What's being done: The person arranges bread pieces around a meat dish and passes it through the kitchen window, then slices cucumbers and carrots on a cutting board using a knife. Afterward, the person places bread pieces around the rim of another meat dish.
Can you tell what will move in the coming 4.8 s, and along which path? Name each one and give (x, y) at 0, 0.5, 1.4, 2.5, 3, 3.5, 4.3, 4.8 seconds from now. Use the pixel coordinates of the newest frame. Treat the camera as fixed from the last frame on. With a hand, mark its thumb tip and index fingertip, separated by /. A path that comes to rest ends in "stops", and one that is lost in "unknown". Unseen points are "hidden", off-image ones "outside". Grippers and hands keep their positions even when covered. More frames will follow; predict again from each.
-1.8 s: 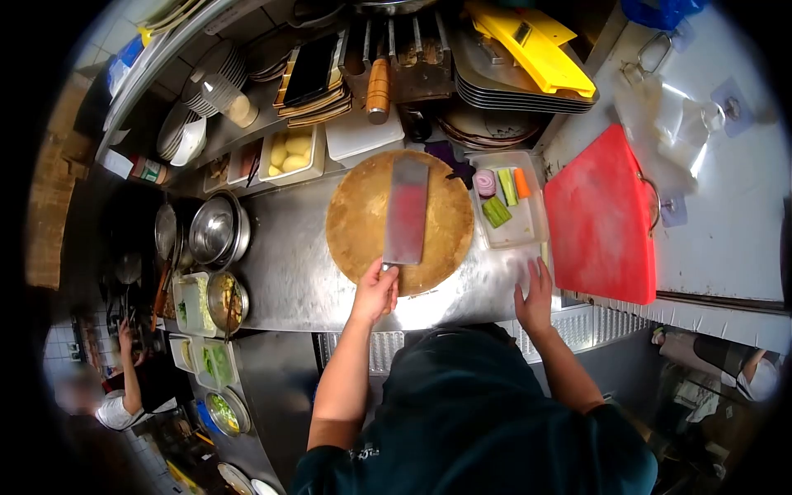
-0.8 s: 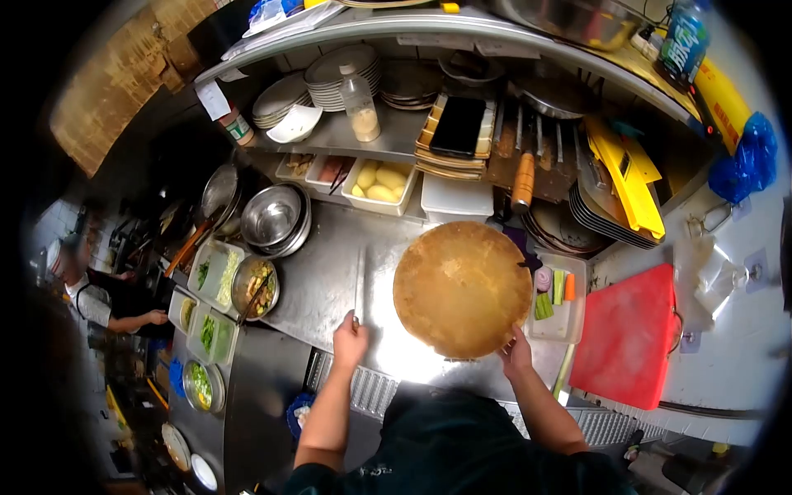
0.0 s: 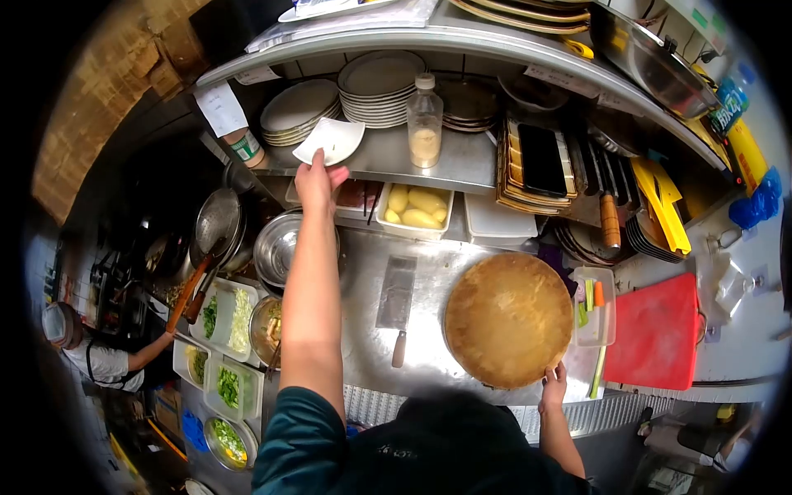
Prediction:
steel cleaver: (397, 297) (397, 297) (380, 332) (523, 339) (547, 358) (546, 354) (548, 348) (545, 355)
small white square dish: (329, 141) (403, 295) (421, 304) stops
green cucumber pieces: (589, 295) (589, 295) (589, 295) (530, 356) (532, 351) (529, 350) (523, 343) (522, 342)
left hand: (321, 155)/(323, 156) (384, 299)/(386, 295) (365, 377)/(354, 355) (483, 383)/(485, 352) (494, 414)/(517, 385) (493, 410)/(516, 378) (504, 407)/(520, 374) (505, 415)/(524, 380)
right hand: (549, 367)/(556, 359) (531, 373)/(552, 357) (598, 319)/(600, 314) (544, 359)/(537, 349) (540, 365)/(539, 356) (540, 365)/(540, 356) (536, 356)/(536, 346) (535, 356)/(532, 346)

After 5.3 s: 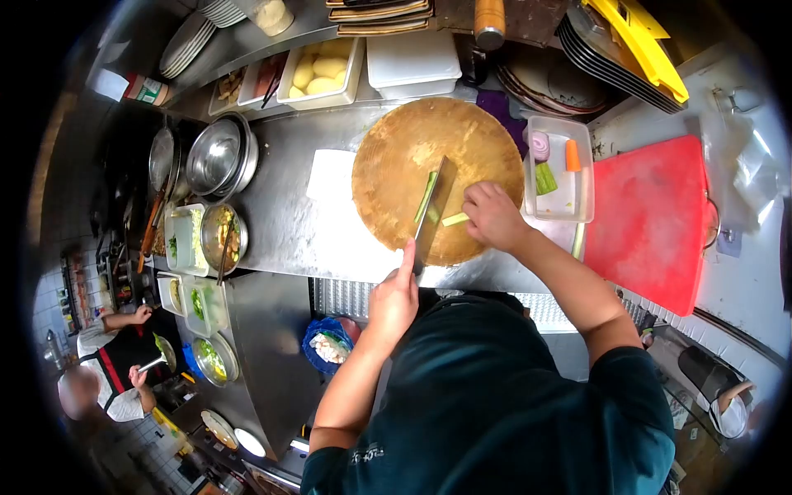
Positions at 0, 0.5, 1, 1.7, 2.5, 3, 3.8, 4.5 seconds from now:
steel cleaver: (434, 210) (421, 231) (429, 212) (436, 200) (392, 197) (396, 195) (429, 201) (426, 199)
orange carrot piece: (573, 155) (573, 155) (573, 155) (565, 153) (508, 151) stops
left hand: (411, 279)/(408, 239) (414, 284)/(417, 243) (412, 287)/(415, 242) (405, 266)/(403, 260) (373, 271)/(368, 231) (371, 276)/(371, 234) (383, 281)/(401, 236) (381, 276)/(398, 233)
right hand: (471, 220)/(464, 210) (395, 220)/(386, 213) (443, 215)/(444, 183) (559, 165)/(567, 164) (442, 203)/(429, 193) (441, 214)/(433, 202) stops

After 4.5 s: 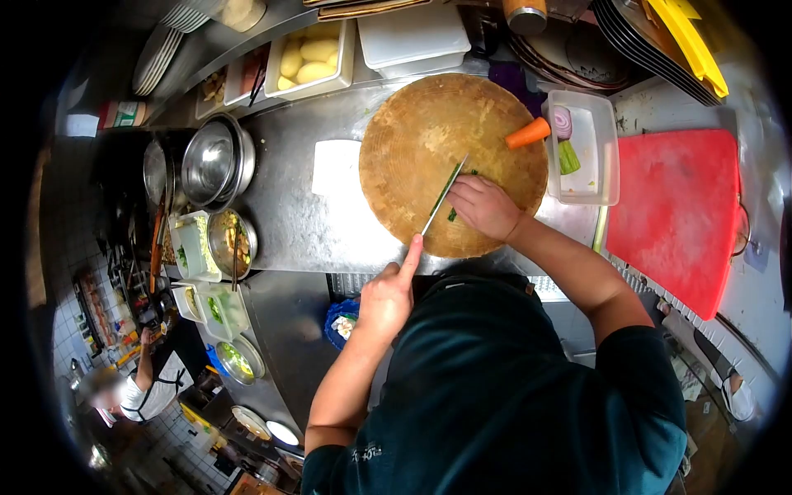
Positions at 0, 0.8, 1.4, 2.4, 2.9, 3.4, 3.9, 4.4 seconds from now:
steel cleaver: (444, 196) (459, 200) (458, 198) (465, 206) (457, 242) (374, 228) (418, 205) (423, 205)
left hand: (402, 281)/(417, 236) (419, 284)/(433, 243) (422, 280)/(434, 237) (433, 287)/(432, 245) (426, 304)/(439, 266) (371, 314)/(362, 291) (406, 292)/(399, 262) (407, 296)/(408, 256)
right hand: (460, 209)/(448, 193) (474, 210)/(465, 199) (474, 211)/(467, 201) (493, 206)/(484, 196) (465, 190)/(461, 189) (460, 198)/(445, 185) (467, 215)/(463, 196) (472, 220)/(472, 214)

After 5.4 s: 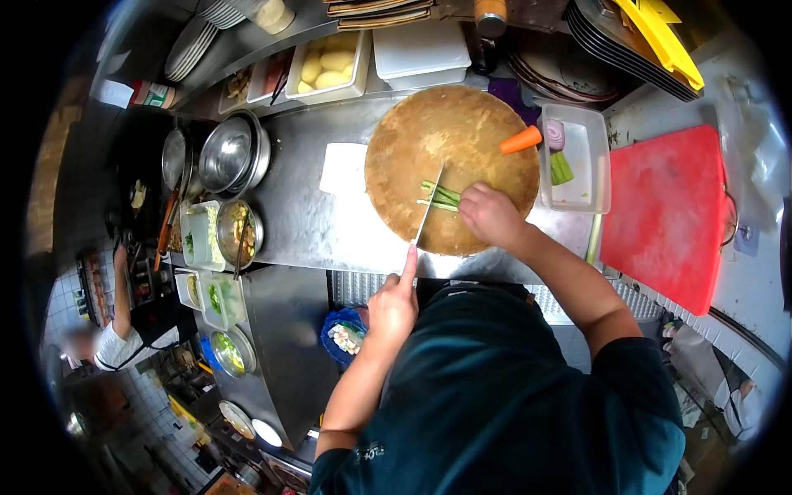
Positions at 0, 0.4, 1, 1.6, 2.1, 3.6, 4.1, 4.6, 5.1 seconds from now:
steel cleaver: (431, 202) (431, 203) (436, 206) (441, 211) (448, 213) (468, 221) (454, 248) (407, 285) hidden
left hand: (405, 289)/(411, 248) (407, 292)/(409, 251) (410, 290)/(417, 250) (416, 293)/(422, 253) (421, 297)/(426, 258) (433, 301)/(445, 264) (437, 318)/(447, 283) (431, 309)/(423, 303) unknown
right hand: (465, 213)/(467, 214) (466, 214)/(466, 212) (466, 214)/(465, 212) (466, 214)/(466, 213) (465, 216)/(466, 214) (488, 224)/(482, 220) (509, 247)/(501, 217) (429, 262)/(410, 225) unknown

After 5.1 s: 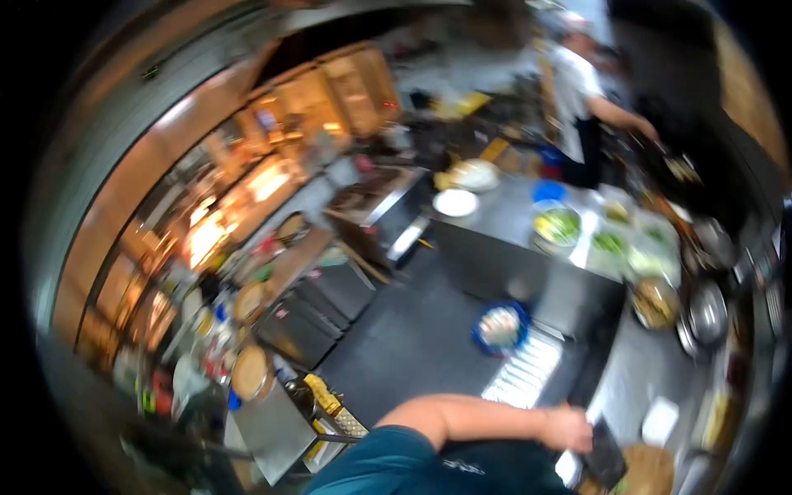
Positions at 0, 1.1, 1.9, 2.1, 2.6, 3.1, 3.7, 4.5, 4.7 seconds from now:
steel cleaver: hidden (611, 479) (638, 460) (666, 414) (676, 397) (682, 391) (664, 450) outside outside
green cucumber pieces: hidden (623, 489) hidden hidden hidden hidden (656, 426) stops

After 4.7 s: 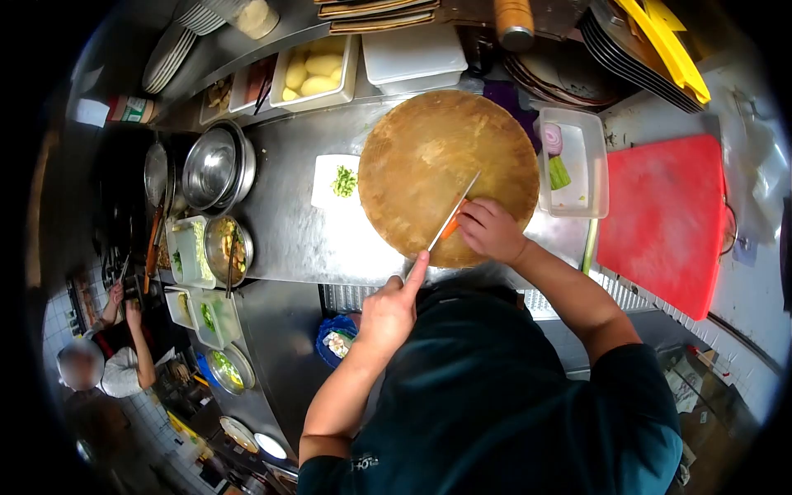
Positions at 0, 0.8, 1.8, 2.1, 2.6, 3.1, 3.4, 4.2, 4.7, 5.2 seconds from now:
steel cleaver: (454, 210) (458, 190) (456, 209) (458, 195) (434, 201) (455, 205) (461, 219) (460, 207) (447, 203) (452, 227)
orange carrot piece: (453, 224) (452, 217) (453, 220) (453, 220) (464, 208) (458, 218) (454, 214) (452, 214) (459, 220) (454, 224)
left hand: (406, 294)/(423, 253) (410, 272)/(430, 226) (400, 287)/(424, 241) (410, 274)/(427, 229) (405, 286)/(409, 245) (413, 287)/(428, 243) (406, 308)/(427, 262) (411, 289)/(433, 240) (407, 292)/(418, 246) (406, 318)/(422, 271)

